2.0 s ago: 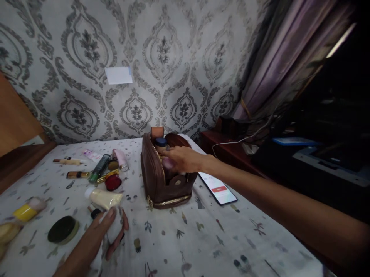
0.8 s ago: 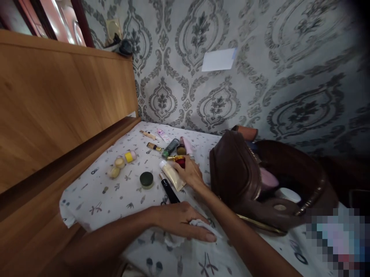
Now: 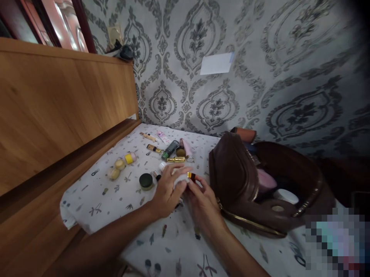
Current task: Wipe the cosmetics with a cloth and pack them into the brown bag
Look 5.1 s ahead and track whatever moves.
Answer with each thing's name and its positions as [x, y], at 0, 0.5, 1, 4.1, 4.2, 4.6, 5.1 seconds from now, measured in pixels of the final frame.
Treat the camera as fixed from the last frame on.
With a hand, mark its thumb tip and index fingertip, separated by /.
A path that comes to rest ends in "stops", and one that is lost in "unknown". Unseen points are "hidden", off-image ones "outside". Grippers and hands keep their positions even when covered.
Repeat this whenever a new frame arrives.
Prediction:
white cloth: [182, 182] [181, 195] [175, 196] hidden hidden [186, 206] [179, 191]
red jar with shiny gold lid: [191, 179] [187, 204] [188, 205] [194, 201] [196, 203] [193, 203] [186, 199]
left hand: [185, 180]/[192, 171] [192, 180]/[195, 193] [193, 175]/[190, 175] unknown
right hand: [189, 179]/[190, 174] [194, 197]/[188, 187] [201, 200]/[191, 190] [203, 208]/[189, 196] [209, 207]/[189, 195] [203, 199]/[193, 191] [191, 200]/[189, 196]

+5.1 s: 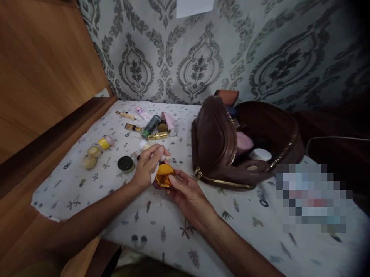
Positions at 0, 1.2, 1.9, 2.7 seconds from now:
left hand: [165, 145]/[168, 155] [169, 150]/[173, 159] [170, 151]/[174, 159] [168, 147]/[178, 155]

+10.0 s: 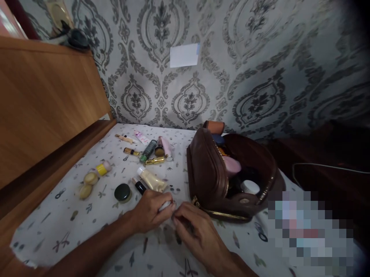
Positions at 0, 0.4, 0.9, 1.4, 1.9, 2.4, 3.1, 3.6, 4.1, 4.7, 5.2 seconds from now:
white cloth: [166, 209] [160, 205] [161, 200] [163, 203] [163, 201] [165, 203] [147, 164] hidden hidden hidden [156, 147]
left hand: [174, 204]/[167, 214] [167, 192]/[164, 200] [163, 186]/[159, 195] [167, 191]/[164, 197] [168, 192]/[163, 199] [169, 192]/[164, 200] [149, 156]/[148, 160] [136, 133]/[142, 132] unknown
right hand: [177, 214]/[177, 227] [164, 196]/[162, 199] [165, 196]/[162, 199] [166, 198]/[165, 203] [167, 197]/[165, 201] [168, 197]/[166, 200] [168, 198]/[165, 197] stops

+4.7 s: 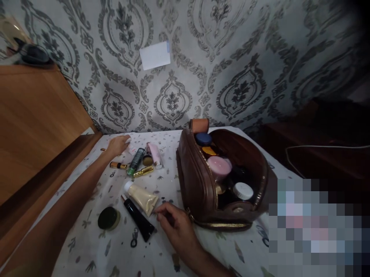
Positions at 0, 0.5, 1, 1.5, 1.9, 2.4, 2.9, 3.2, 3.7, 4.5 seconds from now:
white cloth: hidden [142, 157] [141, 199] [135, 204] [163, 231] [156, 227] [150, 223] [147, 220] [155, 228] [151, 227]
small dark jar with bronze lid: [148, 161] [148, 160] [154, 200] [164, 211] [168, 226] [152, 228] [150, 241] [160, 225] [166, 221] [163, 232]
left hand: [129, 142]/[131, 141] [149, 161]/[148, 156] [157, 195]/[155, 190] [139, 195]/[147, 191] [164, 230]/[175, 212] unknown
right hand: [159, 215]/[154, 217] [160, 217]/[155, 219] [153, 223]/[163, 189] [154, 220]/[159, 201] [158, 228]/[156, 213] [153, 236]/[153, 219] [149, 252]/[151, 217] [152, 234]/[160, 213] [156, 228]/[156, 216] [154, 240]/[156, 226]

